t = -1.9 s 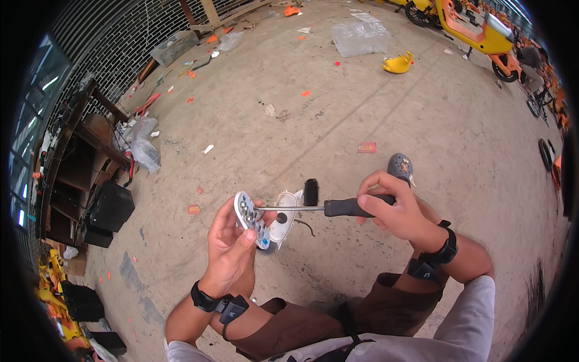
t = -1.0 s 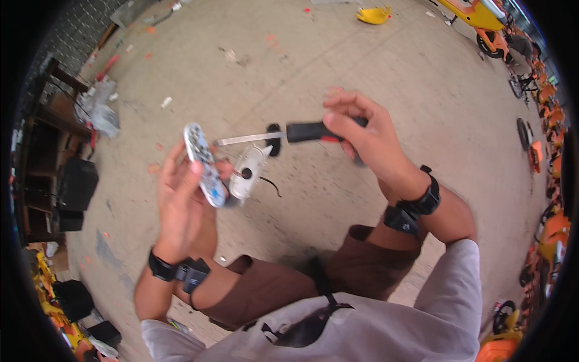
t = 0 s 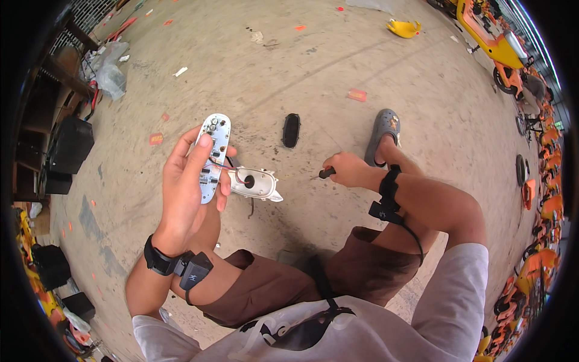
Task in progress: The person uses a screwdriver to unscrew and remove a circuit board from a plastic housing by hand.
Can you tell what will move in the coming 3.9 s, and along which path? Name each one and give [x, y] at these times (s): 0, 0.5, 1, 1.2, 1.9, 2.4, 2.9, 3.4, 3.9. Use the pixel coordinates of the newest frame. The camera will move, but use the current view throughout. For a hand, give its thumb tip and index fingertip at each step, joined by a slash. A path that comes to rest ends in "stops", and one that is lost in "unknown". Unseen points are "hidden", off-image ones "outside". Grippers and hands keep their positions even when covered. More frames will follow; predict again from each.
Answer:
black and red screwdriver: [325, 173] [317, 156] [307, 145] [307, 145] [305, 133] [306, 119] [299, 121] [299, 126] [303, 126]
oval circuit board with reflector: [212, 157] [207, 162] [207, 162] [207, 163] [210, 160] [194, 146] [186, 146] stops
white plastic housing: [254, 184] [257, 183] [244, 181] [251, 180] [251, 181] [232, 150] [234, 156] [235, 154] [227, 161]
left hand: [203, 136]/[215, 129] [217, 148]/[217, 140] [217, 149]/[218, 143] [219, 151]/[218, 144] [221, 149]/[221, 145] [206, 132]/[211, 130] [207, 130]/[197, 123] [210, 133]/[194, 124] [209, 136]/[201, 126]
right hand: [335, 177]/[327, 171] [325, 160]/[321, 154] [315, 149]/[312, 142] [315, 150]/[311, 140] [317, 137]/[314, 129] [352, 133]/[343, 108] [346, 139]/[338, 109] [344, 144]/[335, 115] [352, 139]/[345, 108]

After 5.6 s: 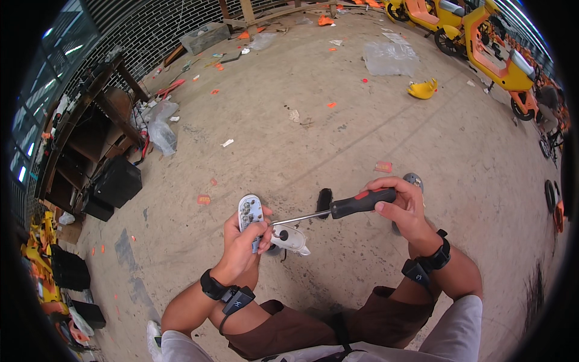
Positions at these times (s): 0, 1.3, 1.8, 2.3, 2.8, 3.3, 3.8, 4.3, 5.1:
black and red screwdriver: [338, 209] [354, 214] [344, 219] [344, 217] [340, 218] stops
oval circuit board with reflector: [252, 222] [271, 213] stops
white plastic housing: [289, 239] [292, 237] [297, 235] [305, 241] [301, 235] [299, 233] stops
left hand: [263, 224]/[269, 212] [255, 191]/[284, 196] [258, 191]/[290, 200] [261, 193]/[295, 204] [259, 194]/[292, 201] [259, 193]/[289, 199] [258, 193]/[288, 199] stops
right hand: [376, 206]/[371, 186] [392, 200]/[386, 186] [387, 210]/[382, 192] [388, 212]/[385, 191] [383, 216]/[381, 195] unknown

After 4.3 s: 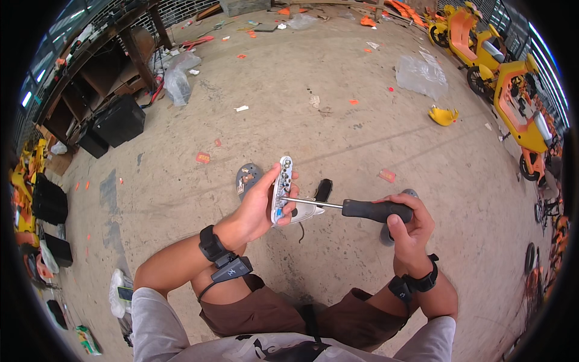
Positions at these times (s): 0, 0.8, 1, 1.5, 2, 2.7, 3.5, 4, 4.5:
white plastic housing: [303, 211] [299, 211] [298, 212] [297, 210] stops

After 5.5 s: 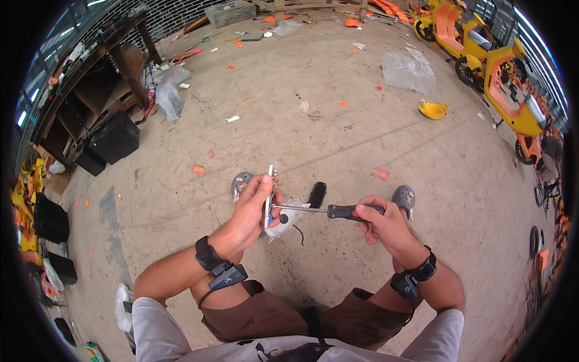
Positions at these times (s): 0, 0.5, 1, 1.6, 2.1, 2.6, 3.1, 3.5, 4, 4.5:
black and red screwdriver: [335, 212] [344, 200] [338, 205] [334, 205] [331, 209] [331, 202] [340, 196] stops
white plastic housing: [286, 218] [293, 219] [293, 218] [289, 220] [290, 219] [287, 209] [297, 216] [299, 215] [299, 214] [292, 216]
left hand: [265, 176]/[278, 181] [247, 170]/[279, 183] [248, 172]/[280, 185] [253, 173]/[280, 184] [254, 174]/[277, 185] [257, 175]/[276, 183] [248, 168]/[277, 166] [249, 169]/[280, 167] stops
right hand: [359, 207]/[358, 212] [370, 206]/[376, 197] [360, 215]/[372, 202] [354, 217]/[368, 202] [348, 227]/[363, 210] [355, 201]/[357, 204] [372, 194]/[369, 197] [370, 202]/[376, 192] [364, 208]/[373, 194] [361, 212]/[370, 195]

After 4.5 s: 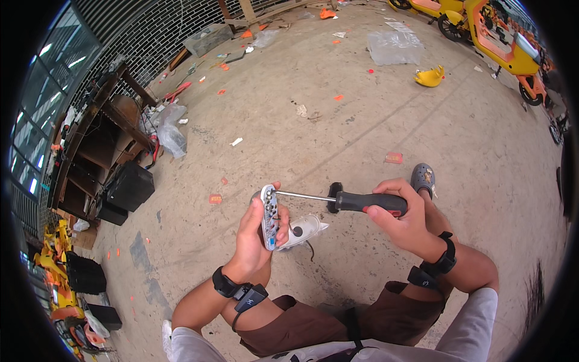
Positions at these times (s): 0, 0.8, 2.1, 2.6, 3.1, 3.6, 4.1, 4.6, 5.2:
black and red screwdriver: [344, 201] [343, 203] [327, 191] [332, 190] [322, 192] [334, 188] [343, 185] [349, 180] [348, 180]
oval circuit board with reflector: [270, 217] [271, 217] [317, 218] [327, 222] [334, 224] [320, 219] [317, 222] [311, 215] [303, 207]
white plastic housing: [302, 230] [301, 227] [325, 245] [331, 241] [326, 255] [335, 237] [339, 233] stops
left hand: [252, 197]/[279, 187] [257, 200]/[276, 185] [311, 217]/[310, 194] [324, 224]/[323, 200] [331, 227]/[328, 201] [317, 223]/[314, 200] [314, 225]/[318, 208] [308, 217]/[309, 204] [298, 208]/[299, 199]
right hand: [369, 212]/[376, 191] [365, 215]/[371, 196] [341, 203]/[332, 206] [340, 200]/[339, 199] [330, 212]/[330, 203] [339, 201]/[339, 196] [346, 199]/[347, 195] [353, 194]/[353, 190] [353, 194]/[353, 191]

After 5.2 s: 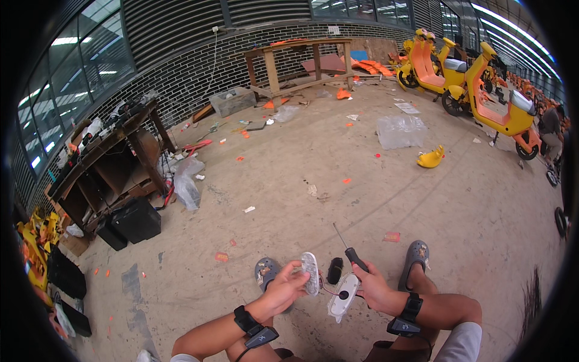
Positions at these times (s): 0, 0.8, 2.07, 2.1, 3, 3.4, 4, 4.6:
black and red screwdriver: [351, 254] [352, 257] [352, 256] [352, 257] [346, 260] [343, 259] [354, 249] [358, 240]
oval circuit board with reflector: [310, 273] [331, 289] [332, 286] [332, 286] [332, 284] [334, 288] [316, 270] [321, 280]
white plastic housing: [343, 297] [344, 297] [344, 293] [344, 293] [338, 298] [331, 302] [342, 286] [350, 276]
left hand: [306, 273]/[308, 267] [326, 290]/[330, 280] [329, 289]/[334, 278] [329, 288]/[333, 278] [329, 286]/[331, 278] [331, 290]/[335, 279] [309, 269]/[313, 261] [308, 274]/[320, 266]
right hand: [355, 265]/[354, 263] [354, 267]/[354, 265] [354, 266]/[354, 264] [354, 267]/[354, 265] [348, 271]/[348, 268] [346, 268]/[345, 267] [357, 256]/[352, 257] [365, 248]/[361, 248]

